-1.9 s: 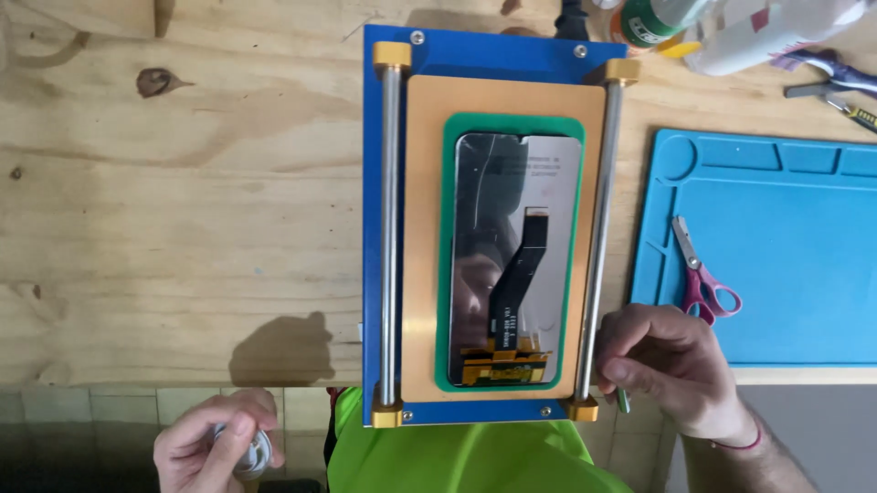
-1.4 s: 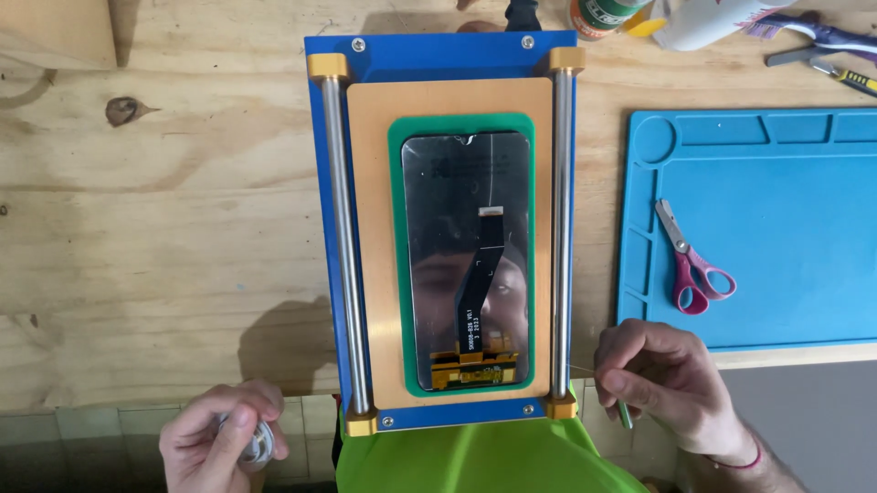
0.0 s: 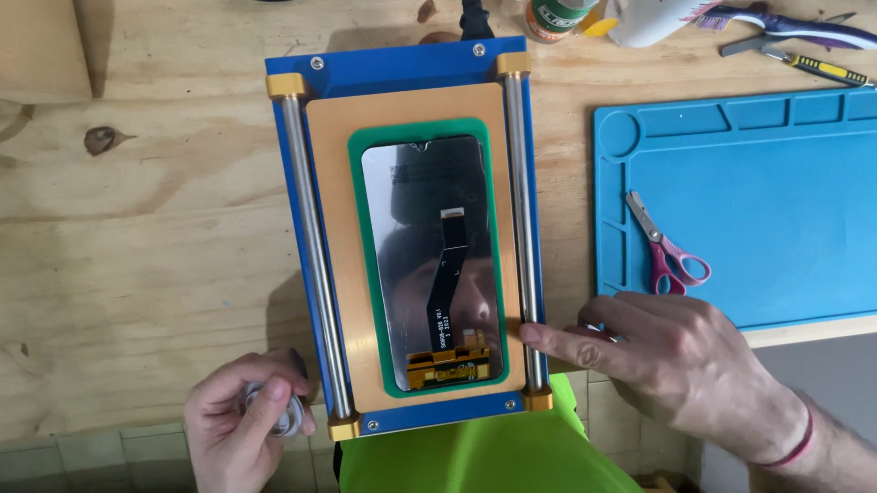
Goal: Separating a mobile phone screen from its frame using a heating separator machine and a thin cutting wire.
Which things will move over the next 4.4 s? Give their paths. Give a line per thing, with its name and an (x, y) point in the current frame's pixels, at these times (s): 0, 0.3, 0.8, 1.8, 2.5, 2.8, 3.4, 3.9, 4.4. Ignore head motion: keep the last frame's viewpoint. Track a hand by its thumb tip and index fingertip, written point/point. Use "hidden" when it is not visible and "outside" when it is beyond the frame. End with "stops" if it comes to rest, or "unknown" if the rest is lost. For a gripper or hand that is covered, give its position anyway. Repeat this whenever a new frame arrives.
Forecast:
small white spool of cutting wire: (273, 411) (277, 408) (279, 409) (277, 406) (278, 423) (274, 445) (256, 475) (204, 466) (205, 438)
thin green stick (wire handle): hidden hidden (653, 407) (638, 451) (660, 395) (661, 367) (627, 360) (581, 376) (589, 395)
left hand: (281, 380)/(302, 386) (286, 383)/(304, 388) (288, 385)/(304, 389) (302, 389)/(315, 379) (309, 395)/(319, 403) (299, 412)/(313, 419) (278, 439)/(286, 446) (194, 442)/(215, 426) (210, 429)/(186, 407)
right hand: (605, 324)/(534, 324) (622, 334)/(562, 314) (644, 375)/(635, 379) (629, 415)/(619, 426) (652, 354)/(650, 367) (653, 329)/(650, 337) (612, 329)/(610, 327) (570, 345)/(568, 354) (573, 363)/(570, 372)

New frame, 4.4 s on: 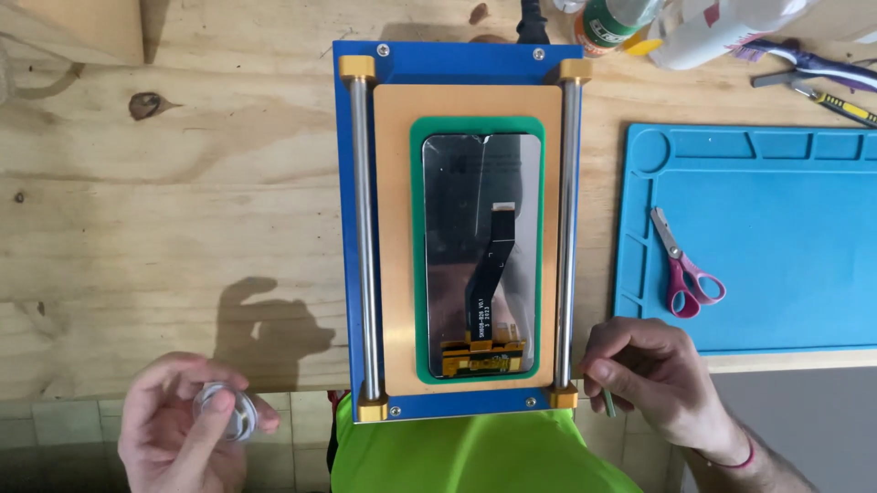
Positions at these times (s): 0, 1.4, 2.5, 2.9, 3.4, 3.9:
small white spool of cutting wire: (226, 412) (298, 392) (260, 452) (239, 438) (239, 411) (298, 397)
thin green stick (wire handle): (608, 400) (627, 439) (617, 387) (606, 395) (617, 416) (619, 442)
left hand: (231, 404)/(210, 379) (317, 368)/(321, 377) (273, 424)/(272, 435) (239, 410)/(249, 412) (224, 399)/(220, 387) (305, 377)/(309, 364)
right hand: (595, 367)/(590, 376) (615, 403)/(612, 418) (604, 354)/(600, 358) (594, 364)/(589, 374) (600, 382)/(597, 396) (605, 408)/(602, 421)

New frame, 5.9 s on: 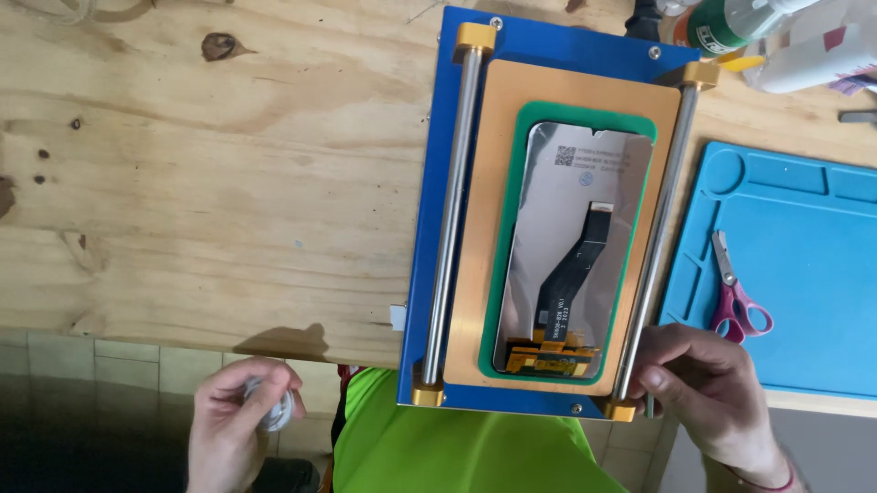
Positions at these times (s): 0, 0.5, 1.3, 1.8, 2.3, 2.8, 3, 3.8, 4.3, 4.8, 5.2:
small white spool of cutting wire: (270, 404) (266, 384) (355, 356) (357, 376) (330, 403) (288, 409) (278, 407) (314, 358) (343, 353) (344, 368) (332, 391)
thin green stick (wire handle): (650, 403) (647, 409) (640, 445) (653, 429) (658, 407) (643, 398) (644, 394) (644, 426) (636, 442) (670, 428) (671, 404)
left hand: (281, 376)/(291, 385) (253, 375)/(233, 367) (375, 364)/(379, 334) (379, 355)/(385, 356) (355, 378)/(357, 386) (310, 384)/(315, 385) (301, 380)/(305, 392) (314, 354)/(306, 326) (361, 344)/(362, 335) (363, 340)/(368, 348) (353, 363)/(355, 374)
right hand: (646, 371)/(637, 378) (644, 382)/(635, 389) (637, 413)/(630, 424) (654, 396)/(645, 403) (659, 373)/(653, 378) (641, 365)/(636, 370) (640, 367)/(633, 366) (639, 397)/(632, 408) (632, 411)/(625, 423) (674, 396)/(665, 403) (675, 372)/(671, 379)

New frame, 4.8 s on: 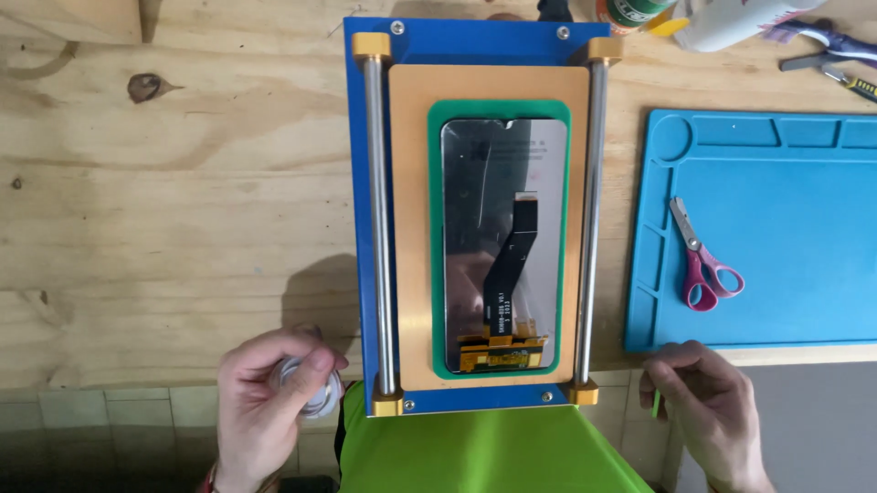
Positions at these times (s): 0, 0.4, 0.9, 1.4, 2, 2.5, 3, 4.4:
small white spool of cutting wire: (308, 388) (304, 412) (268, 435) (218, 420) (254, 386) (290, 369) (297, 365) (290, 373)
thin green stick (wire handle): (656, 401) (652, 377) (627, 363) (627, 380) (628, 399) (630, 422) hidden hidden
left hand: (324, 358)/(333, 364) (322, 381)/(327, 392) (284, 400)/(289, 416) (197, 392)/(218, 389) (250, 373)/(259, 359) (295, 353)/(303, 337) (315, 350)/(319, 345) (313, 356)/(321, 360)
right hand: (656, 369)/(649, 377) (653, 345)/(650, 353) (625, 331)/(620, 338) (613, 347)/(613, 358) (616, 366)/(614, 375) (613, 382)/(613, 400) outside (478, 431)/(461, 428)

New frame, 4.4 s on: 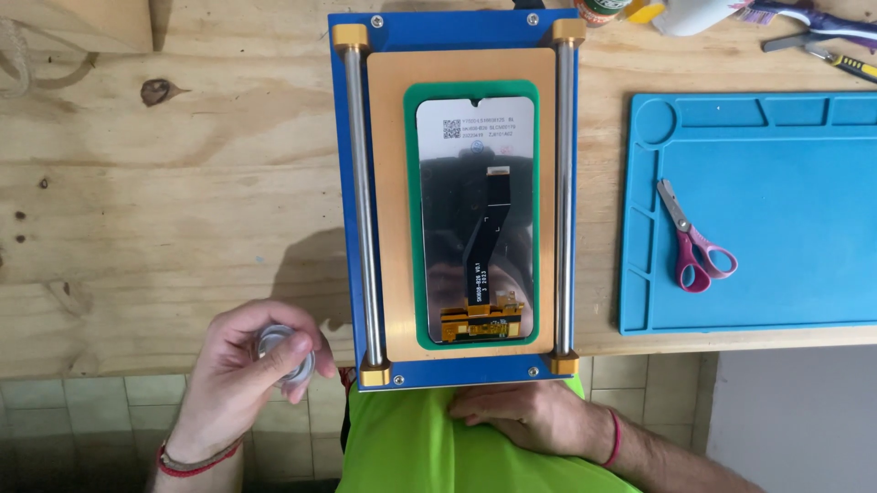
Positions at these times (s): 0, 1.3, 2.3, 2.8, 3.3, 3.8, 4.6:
small white spool of cutting wire: (285, 353) (206, 332) (215, 348) (250, 343) (217, 329) (195, 331) (227, 322)
left hand: (307, 338)/(315, 343) (236, 309)/(229, 328) (241, 326)/(247, 336) (279, 325)/(286, 340) (248, 308)/(249, 324) (218, 304)/(225, 321) (260, 306)/(256, 322)
right hand: (472, 416)/(456, 413) (487, 401)/(465, 403) (464, 421)/(446, 419) (459, 413)/(444, 405) (466, 408)/(445, 405) (461, 414)/(442, 415) (457, 430)/(438, 434)

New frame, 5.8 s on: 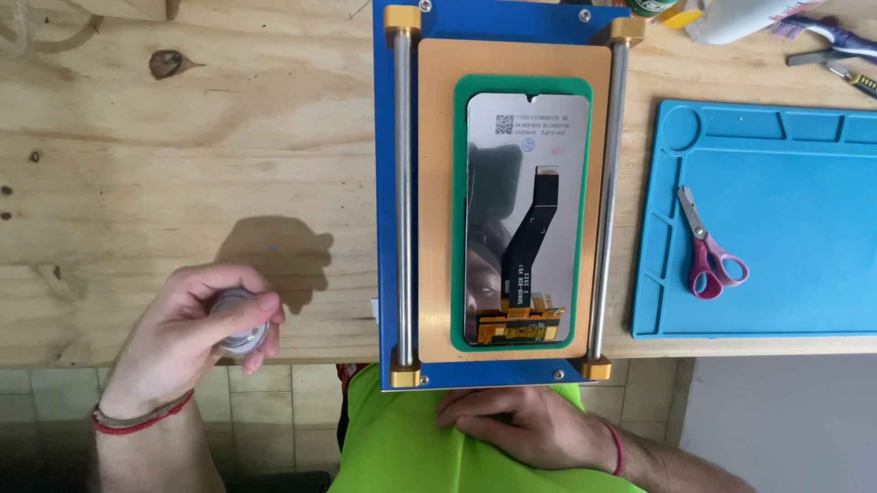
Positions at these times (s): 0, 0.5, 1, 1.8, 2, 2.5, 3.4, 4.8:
small white spool of cutting wire: (238, 323) (184, 312) (240, 320) (221, 310) (208, 305) (200, 301) (200, 278) (211, 374)
left hand: (270, 305)/(271, 321) (214, 283)/(220, 302) (275, 303)/(273, 320) (264, 293)/(265, 309) (251, 281)/(247, 299) (242, 278)/(237, 294) (241, 251)/(233, 268) (260, 349)/(249, 375)
right hand: (460, 422)/(441, 421) (469, 417)/(446, 422) (454, 420)/(436, 421) (449, 421)/(430, 418) (450, 416)/(429, 416) (450, 418)/(428, 413) (438, 425)/(422, 426) (741, 332)/(749, 368)

